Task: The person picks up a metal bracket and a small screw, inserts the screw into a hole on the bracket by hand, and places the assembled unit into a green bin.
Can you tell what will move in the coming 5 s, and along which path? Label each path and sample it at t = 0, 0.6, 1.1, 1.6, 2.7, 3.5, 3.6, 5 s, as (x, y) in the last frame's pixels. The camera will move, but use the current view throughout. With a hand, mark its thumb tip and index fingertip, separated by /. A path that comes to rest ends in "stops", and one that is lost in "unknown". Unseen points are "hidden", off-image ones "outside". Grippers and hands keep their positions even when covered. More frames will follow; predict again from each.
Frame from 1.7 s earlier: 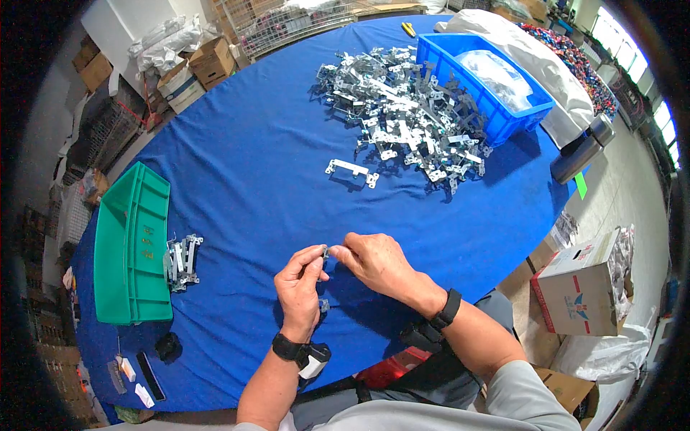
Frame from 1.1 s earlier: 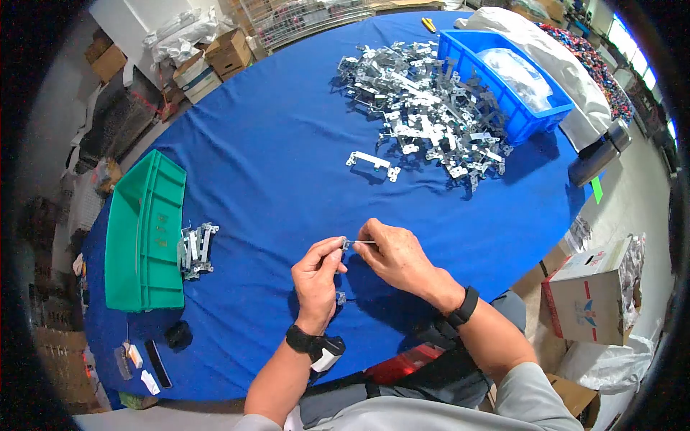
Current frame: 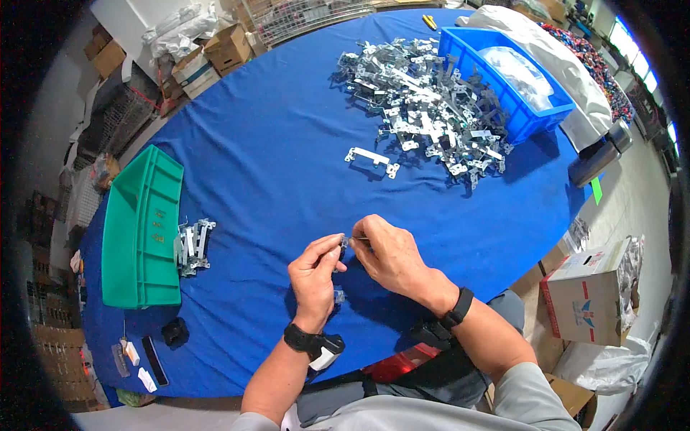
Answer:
silver metal bracket: (340, 268) (340, 270) (340, 269) (339, 269) (340, 269) (339, 269) (339, 269) (334, 232)
thin metal pin tool: (359, 239) (358, 240) (356, 240) (357, 240) (360, 239) (353, 240) (358, 240) (369, 223)
left hand: (336, 247)/(340, 237) (334, 249)/(338, 237) (335, 248)/(338, 237) (336, 249)/(338, 236) (335, 249)/(340, 239) (336, 249)/(340, 239) (336, 249)/(341, 239) (306, 243)/(312, 215)
right hand: (353, 241)/(360, 236) (352, 243)/(362, 236) (349, 241)/(366, 242) (351, 241)/(365, 241) (354, 242)/(364, 237) (354, 244)/(363, 238) (353, 243)/(362, 238) (363, 223)/(367, 226)

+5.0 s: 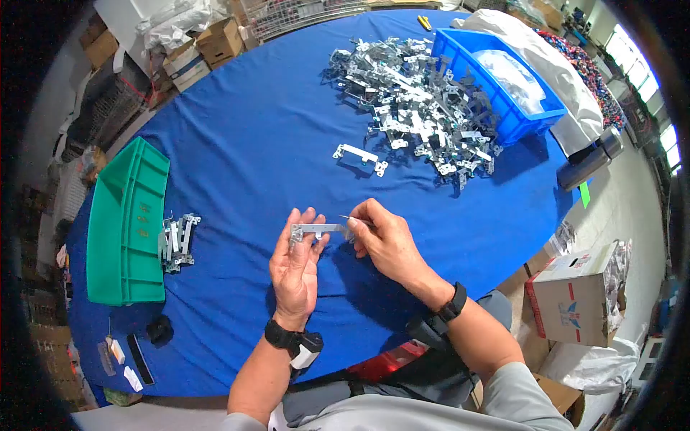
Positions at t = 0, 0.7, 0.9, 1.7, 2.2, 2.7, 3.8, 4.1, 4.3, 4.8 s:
silver metal bracket: (321, 230) (318, 262) (321, 265) stops
thin metal pin tool: (357, 221) (336, 235) (338, 235) (339, 239) stops
left hand: (293, 240)/(299, 211) (309, 239)/(314, 226) (316, 241)/(319, 229) (323, 246)/(322, 234) stops
right hand: (351, 221)/(355, 223) (343, 239)/(349, 238) (343, 239)/(348, 237) (341, 242)/(351, 241) (341, 243)/(351, 239) (342, 241)/(349, 237) (341, 242)/(351, 240) (343, 241)/(351, 238) stops

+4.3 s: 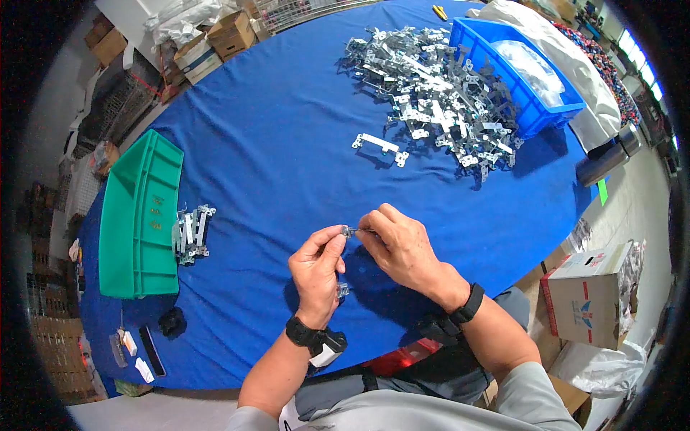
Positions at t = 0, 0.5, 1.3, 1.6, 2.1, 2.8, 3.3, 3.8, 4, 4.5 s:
right hand: (362, 234)/(368, 230) (363, 234)/(367, 229) (361, 234)/(368, 231) (365, 232)/(370, 230) (362, 230)/(378, 233) stops

